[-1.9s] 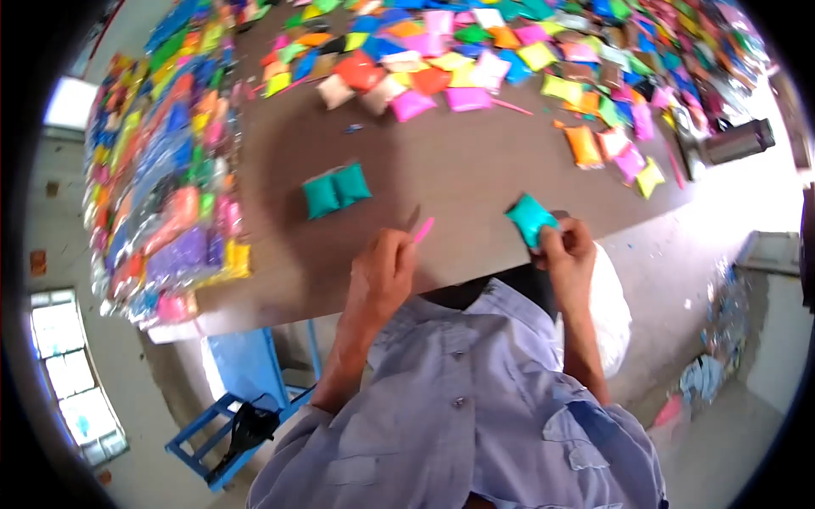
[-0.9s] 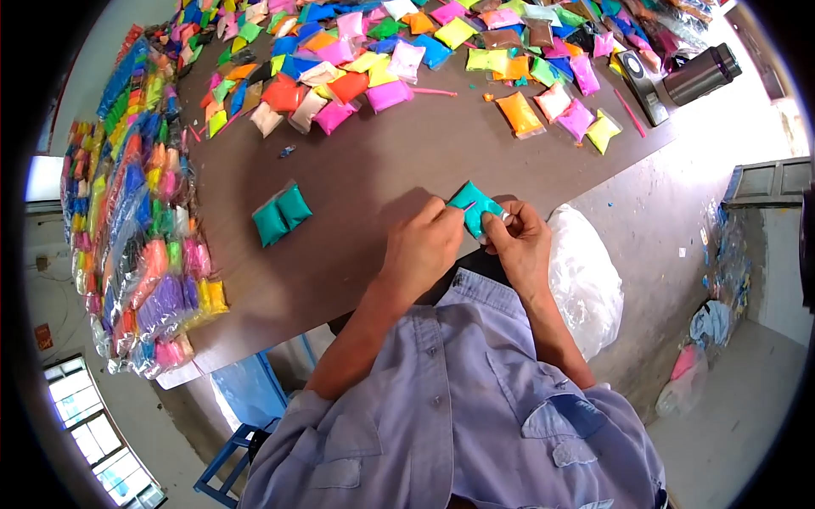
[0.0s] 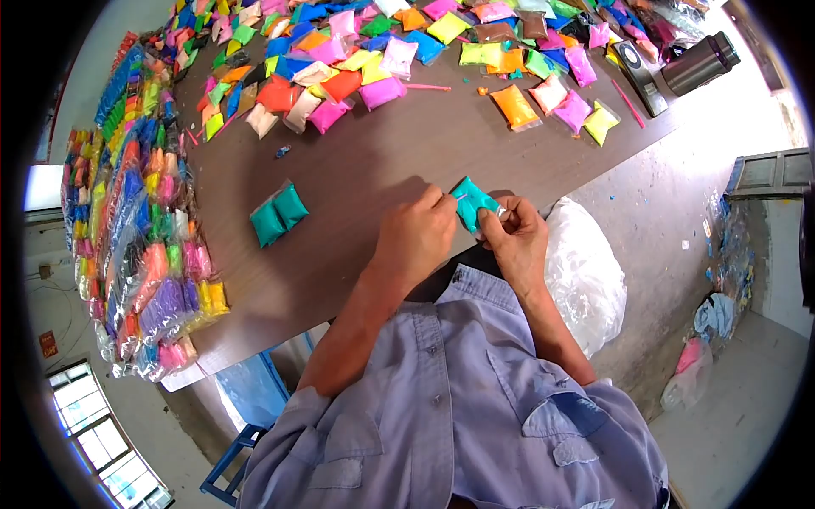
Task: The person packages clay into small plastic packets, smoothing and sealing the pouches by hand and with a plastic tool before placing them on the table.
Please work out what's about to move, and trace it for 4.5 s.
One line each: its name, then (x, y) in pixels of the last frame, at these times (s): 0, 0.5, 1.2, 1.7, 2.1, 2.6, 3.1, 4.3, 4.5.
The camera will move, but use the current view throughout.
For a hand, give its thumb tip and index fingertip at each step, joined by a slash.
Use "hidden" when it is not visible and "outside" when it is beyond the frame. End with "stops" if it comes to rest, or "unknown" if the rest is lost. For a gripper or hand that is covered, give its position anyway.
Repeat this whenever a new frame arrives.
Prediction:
left hand: (450, 214)/(444, 219) (454, 221)/(449, 227) (461, 209)/(453, 214) (468, 218)/(464, 212) (467, 204)/(463, 204) (469, 208)/(463, 211) (444, 210)/(439, 216) (445, 220)/(452, 214) (445, 213)/(448, 212)
right hand: (484, 212)/(489, 210) (484, 213)/(489, 211) (483, 213)/(489, 209) (483, 213)/(489, 210) (485, 215)/(490, 211) (482, 218)/(489, 215) (485, 216)/(490, 208) (469, 232)/(468, 191) (470, 233)/(470, 193)

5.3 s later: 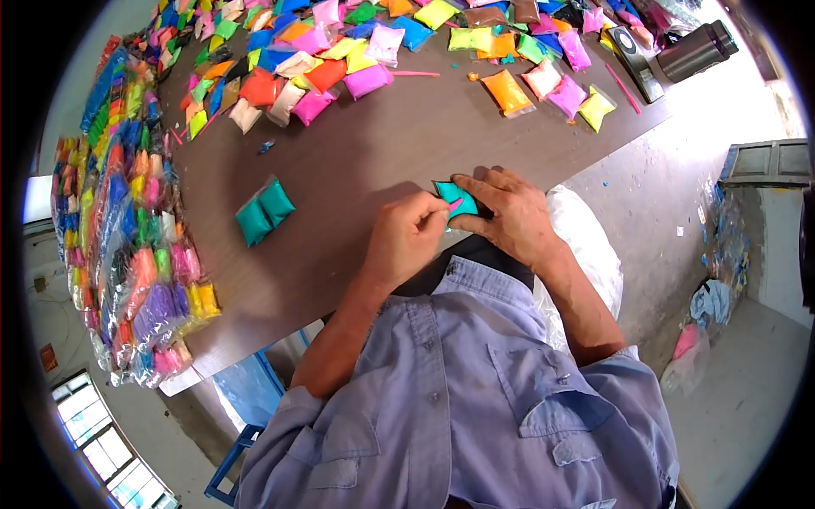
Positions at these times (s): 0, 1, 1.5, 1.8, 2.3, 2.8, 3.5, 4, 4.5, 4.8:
teal clay packet: (456, 200) (457, 199) (457, 200) (459, 202) (457, 200) (462, 193) (467, 190) stops
pink plastic tool: (452, 207) (454, 211) (454, 208) (453, 205) (452, 210) (461, 195) (468, 188) (470, 193) (472, 185) (468, 184)
left hand: (442, 210)/(442, 210) (445, 214)/(444, 215) (442, 213)/(442, 211) (440, 206)/(439, 208) (444, 218)/(441, 220) (449, 203)/(447, 202) (450, 205)/(449, 202) (456, 209)/(459, 201) (454, 200)/(455, 196) (452, 200)/(453, 197)
right hand: (463, 225)/(462, 182) (461, 224)/(461, 182) (461, 226)/(461, 181) (462, 227)/(461, 181) (463, 225)/(461, 182) (470, 220)/(473, 207) stops

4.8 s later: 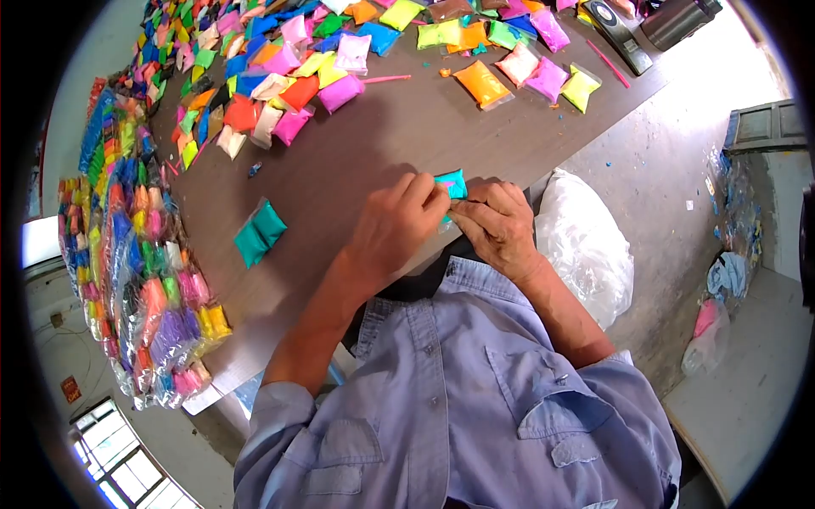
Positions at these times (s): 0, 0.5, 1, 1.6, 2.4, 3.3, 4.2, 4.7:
teal clay packet: (452, 190) (448, 189) (452, 189) (454, 190) (446, 196) (448, 196) (443, 199) (436, 208)
pink plastic tool: (447, 186) (446, 191) (446, 187) (452, 190) (443, 164) hidden (434, 215) (372, 222)
left hand: (432, 203)/(433, 201) (433, 211)/(433, 211) (434, 204)/(433, 201) (434, 205)/(441, 199) (435, 172)/(436, 167) (439, 216)/(439, 209) (416, 218)/(414, 217) (368, 230)/(365, 228)
right hand: (457, 218)/(457, 208) (458, 217)/(456, 208) (459, 217)/(457, 207) (457, 217)/(457, 207) (458, 216)/(457, 207) (459, 221)/(461, 216) (457, 221)/(459, 217) (448, 216)/(449, 186)

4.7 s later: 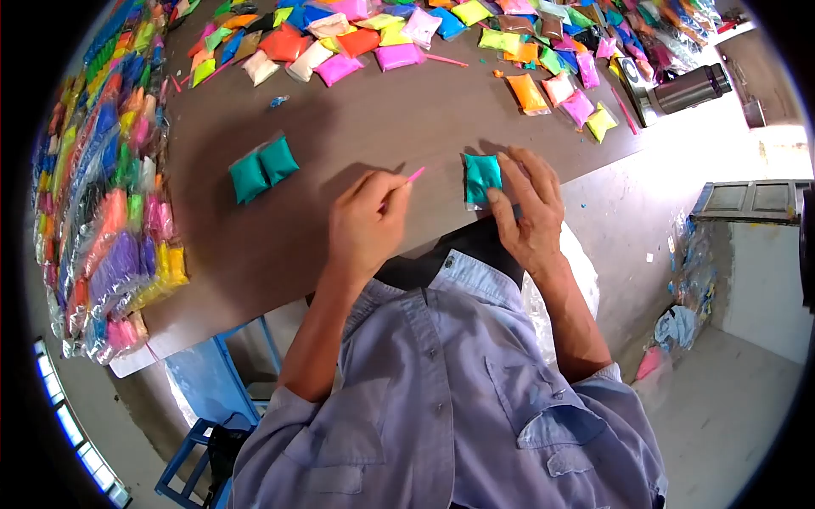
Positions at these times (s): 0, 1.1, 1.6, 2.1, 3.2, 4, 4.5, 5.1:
teal clay packet: (483, 179) (461, 203) (469, 213) (449, 214) (275, 156) stops
pink plastic tool: (413, 178) (276, 218) (281, 218) (277, 218) (260, 222) (268, 224) (276, 218) (276, 214)
left hand: (405, 186)/(403, 182) (273, 227)/(272, 227) (279, 227)/(277, 227) (276, 226)/(274, 227) (259, 233)/(259, 234) (266, 232)/(266, 233) (273, 224)/(272, 225) (274, 221)/(273, 225)
right hand: (492, 190)/(503, 162) (475, 199)/(455, 194) (481, 216)/(471, 207) (464, 213)/(462, 202) (263, 139)/(270, 135) (355, 128)/(357, 118) (493, 95)/(495, 86) (522, 30)/(525, 20)

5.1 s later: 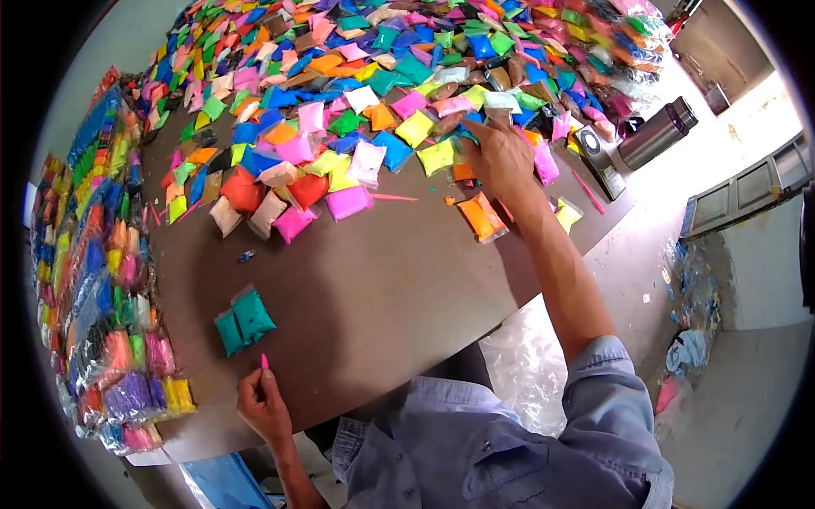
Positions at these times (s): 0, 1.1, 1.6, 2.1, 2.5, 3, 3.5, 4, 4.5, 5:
pink plastic tool: (265, 364) (263, 366) (266, 369) (270, 369) (279, 369) (282, 366) (281, 384) (280, 382) (278, 369) (422, 356)
teal clay packet: hidden (522, 137) (478, 204) (459, 272) (449, 294) (583, 288) (512, 308) (465, 333) stops
left hand: (264, 371)/(264, 372) (262, 374)/(262, 373) (264, 376)/(265, 375) (269, 376)/(267, 374) (280, 376)/(272, 370) (320, 372)/(309, 366) (285, 375)/(281, 371) (335, 379)/(322, 370) (272, 389)/(268, 390) (402, 374)/(398, 376)
right hand: (467, 144)/(469, 129) (522, 156)/(532, 126) (478, 225)/(482, 194) (459, 287)/(456, 257) (455, 294)/(447, 279) (581, 289)/(589, 273) (528, 316)/(516, 302) (475, 334)/(469, 317) (475, 335)/(479, 315) (474, 340)/(480, 321)

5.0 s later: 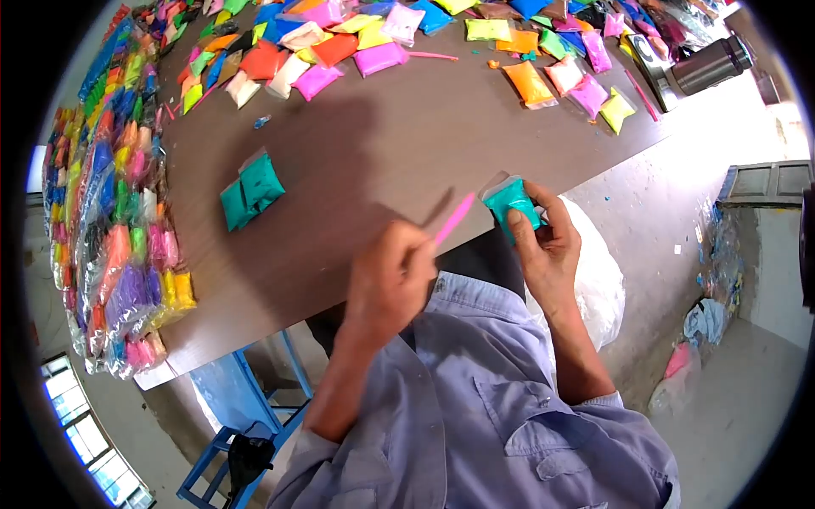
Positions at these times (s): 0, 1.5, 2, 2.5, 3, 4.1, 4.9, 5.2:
pink plastic tool: (452, 223) (510, 175) (501, 174) (486, 184) (513, 197) (545, 183) (517, 195) (522, 194)
teal clay packet: (512, 206) (521, 202) (517, 199) (515, 199) (519, 198) (539, 214) (530, 207) (528, 205)
left hand: (426, 244)/(421, 247) (497, 183)/(492, 189) (482, 183)/(482, 182) (464, 198)/(466, 194) (490, 209)/(492, 205) (525, 190)/(523, 190) (497, 202)/(497, 202) (497, 207)/(497, 205)
right hand: (515, 215)/(523, 193) (524, 207)/(531, 193) (520, 205)/(529, 192) (520, 206)/(529, 193) (521, 204)/(534, 185) (534, 207)/(548, 170) (533, 210)/(548, 185) (528, 214)/(541, 199)

